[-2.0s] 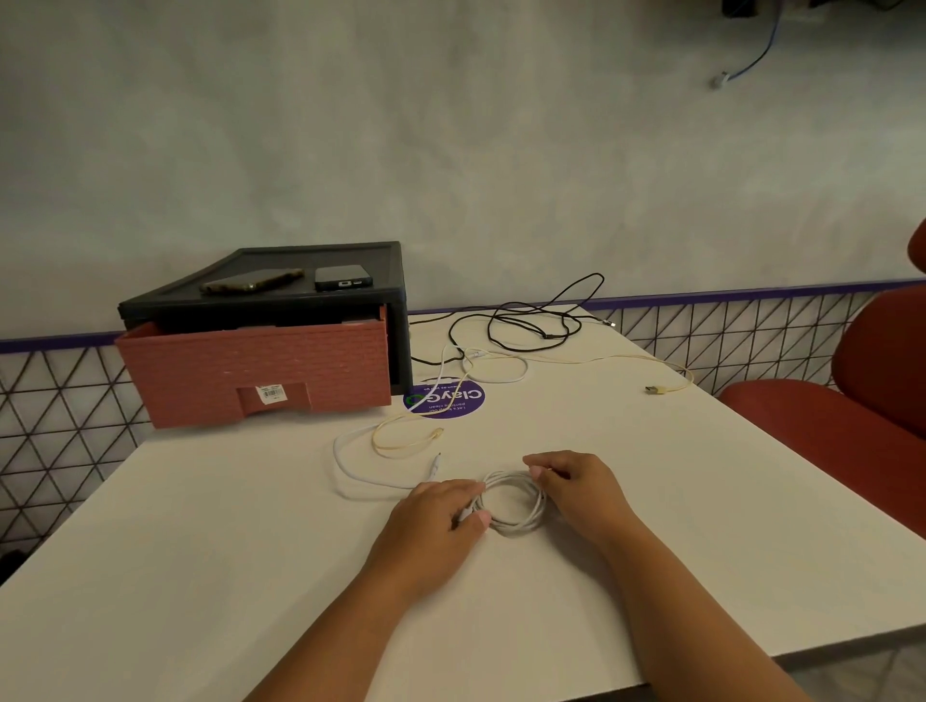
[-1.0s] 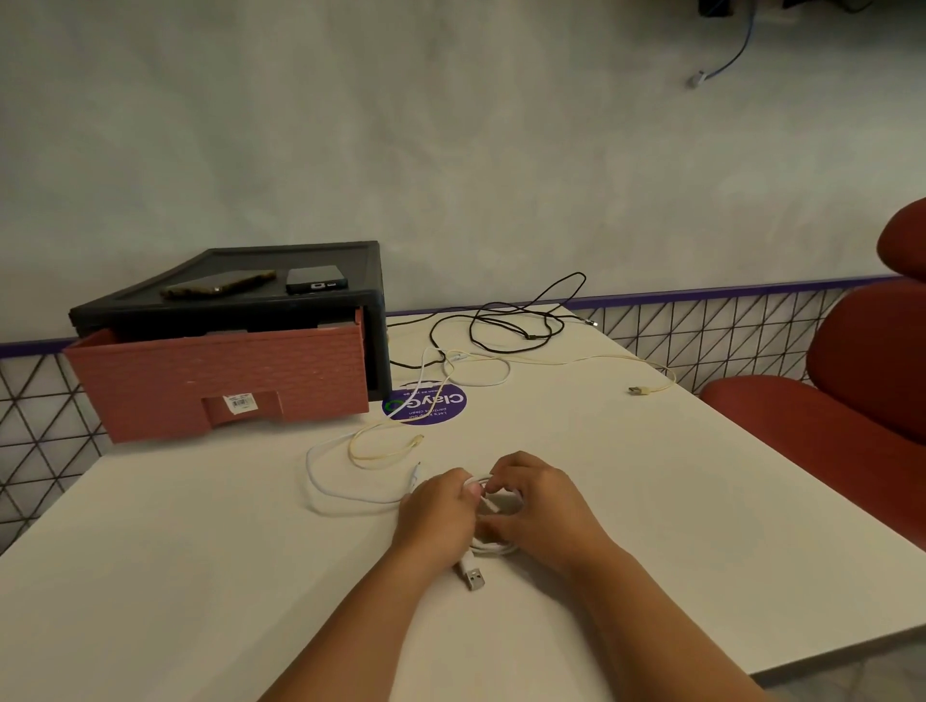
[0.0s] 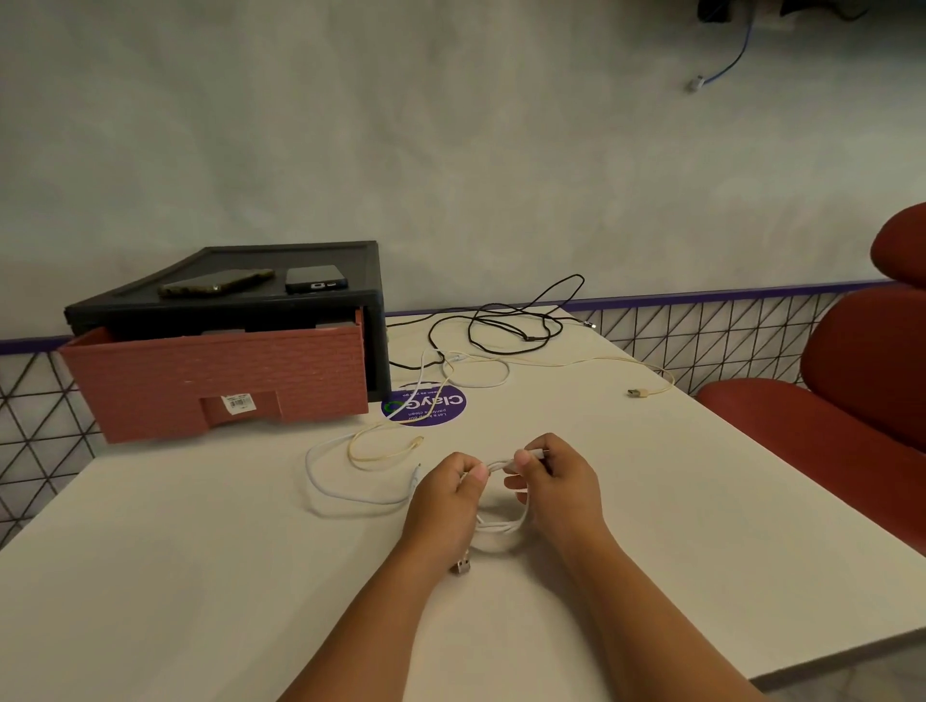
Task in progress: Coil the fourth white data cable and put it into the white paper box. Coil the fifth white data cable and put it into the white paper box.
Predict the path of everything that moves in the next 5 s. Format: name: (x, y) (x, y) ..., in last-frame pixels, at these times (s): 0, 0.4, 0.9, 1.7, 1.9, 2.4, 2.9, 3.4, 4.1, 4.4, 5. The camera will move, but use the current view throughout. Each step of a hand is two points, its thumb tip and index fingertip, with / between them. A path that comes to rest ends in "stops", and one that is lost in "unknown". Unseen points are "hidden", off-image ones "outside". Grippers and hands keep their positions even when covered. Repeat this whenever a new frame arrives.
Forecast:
coiled white USB cable: (495, 501) (478, 500) (484, 509) (484, 504) (484, 502) (475, 495) (494, 503) (507, 507) stops
left hand: (479, 462)/(488, 476) (449, 462)/(467, 456) (465, 460)/(476, 471) (463, 458)/(475, 469) (460, 458)/(474, 469) (446, 458)/(456, 461) (455, 471)/(466, 475) (469, 471)/(471, 473) (422, 456)/(437, 436) (289, 371)/(278, 354) (210, 343)/(221, 384)
right hand: (519, 452)/(517, 465) (498, 463)/(497, 476) (507, 453)/(497, 485) (501, 464)/(496, 455) (501, 461)/(498, 465) (493, 488)/(470, 483) (514, 486)/(499, 475) (533, 476)/(508, 465) (530, 457)/(516, 445) (468, 373)/(473, 348) (349, 297)/(350, 279)

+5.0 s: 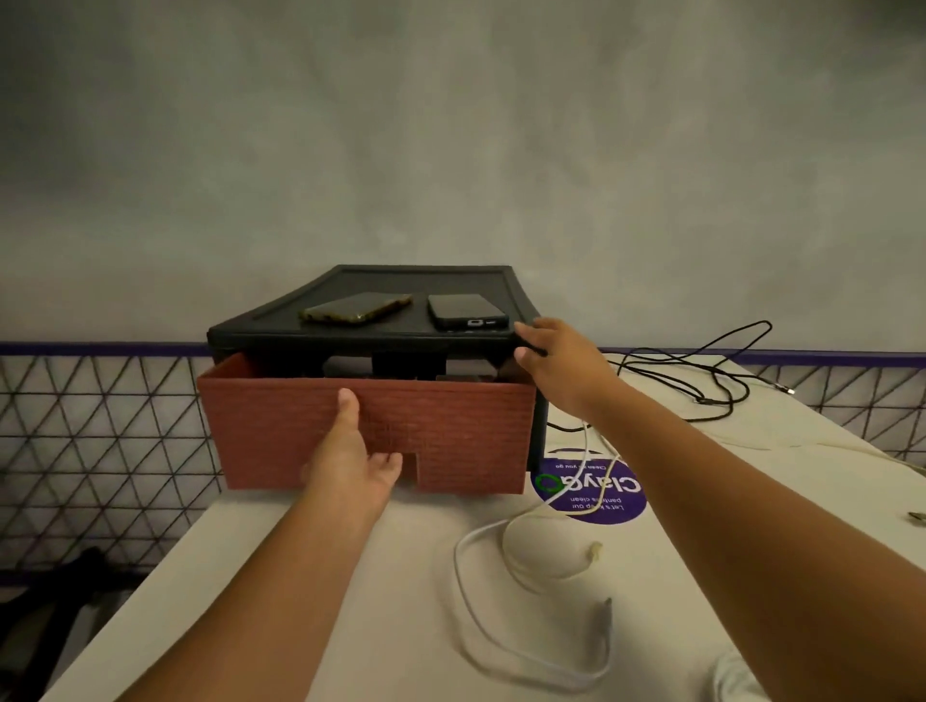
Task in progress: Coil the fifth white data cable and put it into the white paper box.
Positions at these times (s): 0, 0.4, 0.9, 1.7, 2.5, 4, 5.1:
red plastic drawer: (370, 431) (348, 489) (287, 657) outside (321, 545) (379, 477) (379, 477)
white paper box: hidden (328, 417) (328, 417) (191, 498) (344, 265) (546, 618) (518, 627)
left hand: (350, 384)/(350, 428) (315, 441)/(315, 476) (166, 620)/(140, 626) (407, 572)/(376, 562) (177, 321)/(118, 197) (430, 598)/(387, 572) (433, 640)/(394, 533)
right hand: (516, 340)/(513, 315) (513, 342)/(514, 318) (513, 363)/(529, 326) (520, 654)/(517, 566) (508, 461)/(522, 458) (648, 611)/(648, 520) outside

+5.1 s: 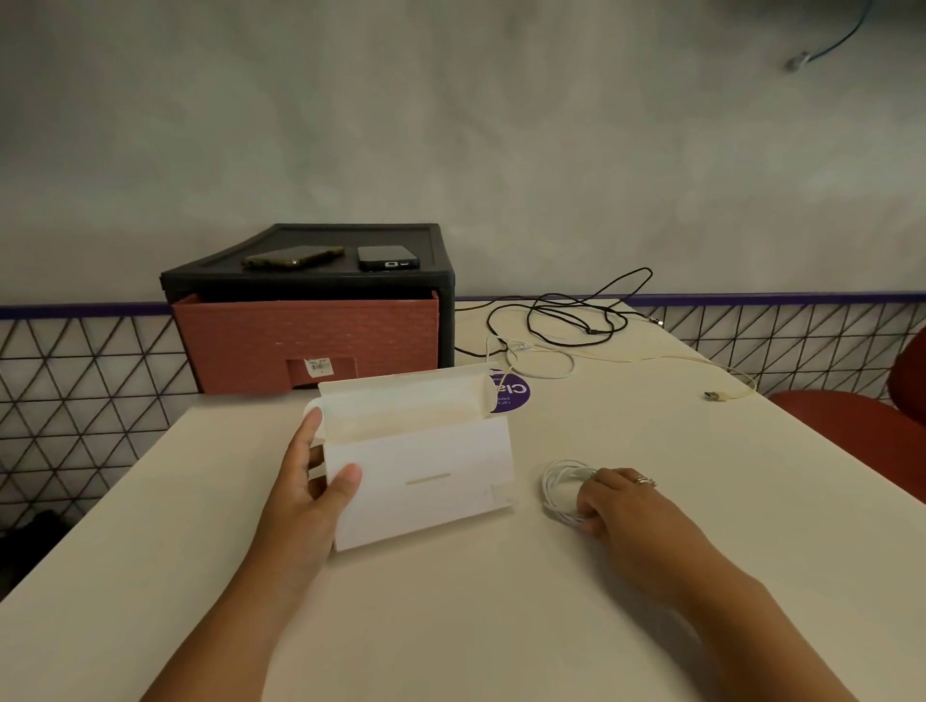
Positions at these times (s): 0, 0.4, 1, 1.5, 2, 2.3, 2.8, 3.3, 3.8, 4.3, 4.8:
coiled white USB cable: (567, 491) (570, 417) (449, 424) (440, 391) (433, 368) (430, 358) (354, 328) hidden hidden hidden hidden
white data cable: (538, 363) (538, 363) (538, 363) (538, 363) (538, 363) (538, 363) (416, 408) (427, 409) (481, 367) stops
yellowish USB cable: (593, 359) (593, 359) (593, 359) (593, 359) (593, 359) (593, 359) (593, 359) (593, 359) (545, 343) (551, 344) (529, 354)
white paper box: (417, 463) (424, 462) (441, 476) (424, 467) (412, 446) (387, 392) (356, 357) (367, 379) (374, 365) stops
left hand: (354, 463)/(325, 400) (364, 465)/(335, 399) (383, 490)/(351, 407) (370, 485)/(337, 404) (354, 464)/(326, 384) (327, 404)/(309, 331) (307, 373)/(279, 314) (319, 388)/(299, 338) (405, 393)/(422, 406) (458, 400)/(484, 418) (427, 372)/(421, 405)
right hand: (585, 504)/(578, 511) (601, 425)/(601, 445) (468, 386)/(458, 408) (457, 425)/(456, 435) (457, 459)/(432, 396) (495, 395)/(494, 343) (443, 486)/(449, 479) (462, 489)/(471, 478) (484, 420)/(468, 383) (499, 446)/(476, 424) (487, 424)/(470, 399)

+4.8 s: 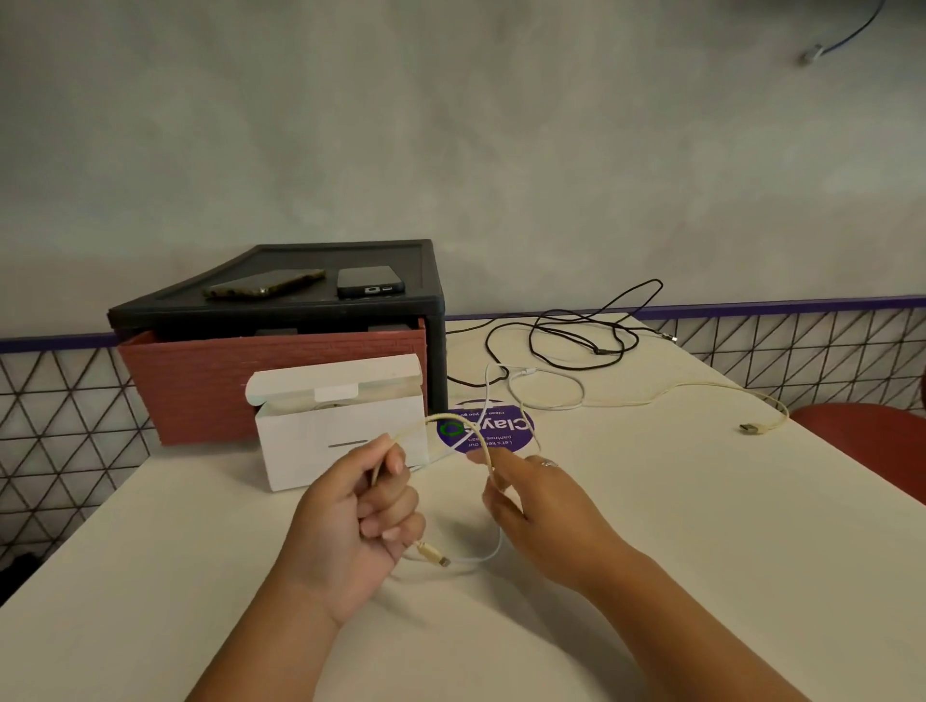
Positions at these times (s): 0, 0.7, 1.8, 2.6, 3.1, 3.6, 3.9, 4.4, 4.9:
white data cable: (463, 439) (463, 439) (437, 471) (406, 375) (439, 440) (545, 506) (560, 526) hidden hidden
yellowish USB cable: (528, 410) (534, 418) (500, 419) (510, 415) (484, 410) stops
left hand: (400, 434)/(394, 475) (374, 434)/(404, 422) (315, 500)/(322, 450) (324, 415)/(330, 400) (411, 518)/(423, 480) (555, 629)/(584, 605) (544, 626)/(567, 607) unknown
right hand: (483, 482)/(461, 450) (497, 476)/(477, 463) (521, 495)/(502, 504) (539, 501)/(513, 491) (566, 413)/(544, 413) (552, 423)/(552, 416) (534, 450)/(555, 414) unknown

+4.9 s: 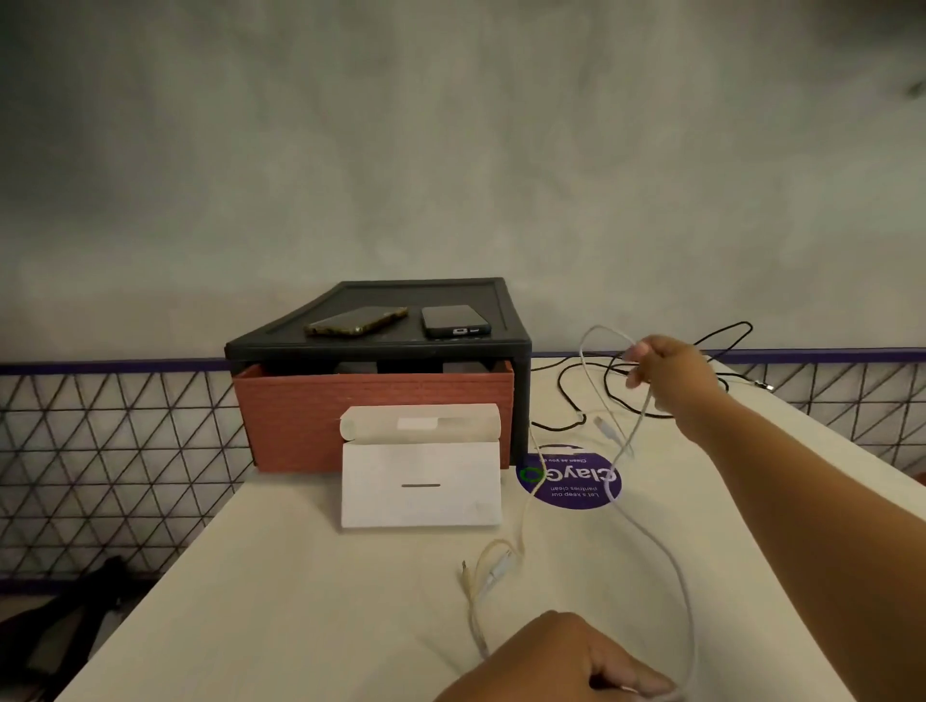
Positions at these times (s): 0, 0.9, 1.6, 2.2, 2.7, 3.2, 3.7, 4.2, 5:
white data cable: hidden (537, 440) (586, 456) (582, 424) (629, 368) (635, 512) (638, 576) (539, 585) (532, 327)
yellowish USB cable: (540, 456) (540, 456) (636, 482) (669, 476) (614, 455) (570, 493) (652, 463) stops

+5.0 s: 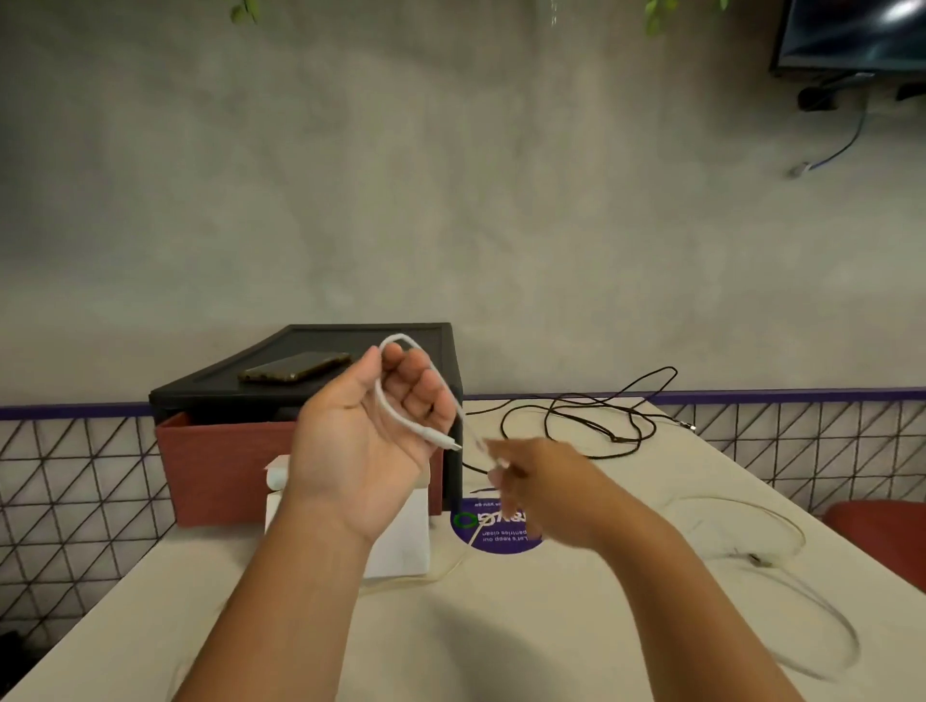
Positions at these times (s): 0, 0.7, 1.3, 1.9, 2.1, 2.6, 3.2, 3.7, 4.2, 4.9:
white data cable: (441, 381) (502, 441) (467, 391) (399, 373) (405, 432) (467, 438) (435, 393) (434, 412) (435, 442) (453, 422)
left hand: (389, 341)/(402, 345) (494, 402)/(527, 475) (459, 399)/(502, 409) (343, 348)/(395, 330) (374, 367)/(405, 333) (477, 416)/(497, 430) (390, 378)/(342, 417) (396, 371)/(364, 425) (445, 397)/(481, 421) (425, 379)/(483, 376)
right hand: (493, 468)/(469, 472) (495, 442)/(511, 428) (478, 372)/(451, 390) (495, 450)/(466, 465) (442, 499)/(458, 521) (477, 443)/(492, 447) (538, 396)/(542, 414) (446, 395)/(475, 318) (469, 373)/(454, 388) (489, 376)/(478, 404)

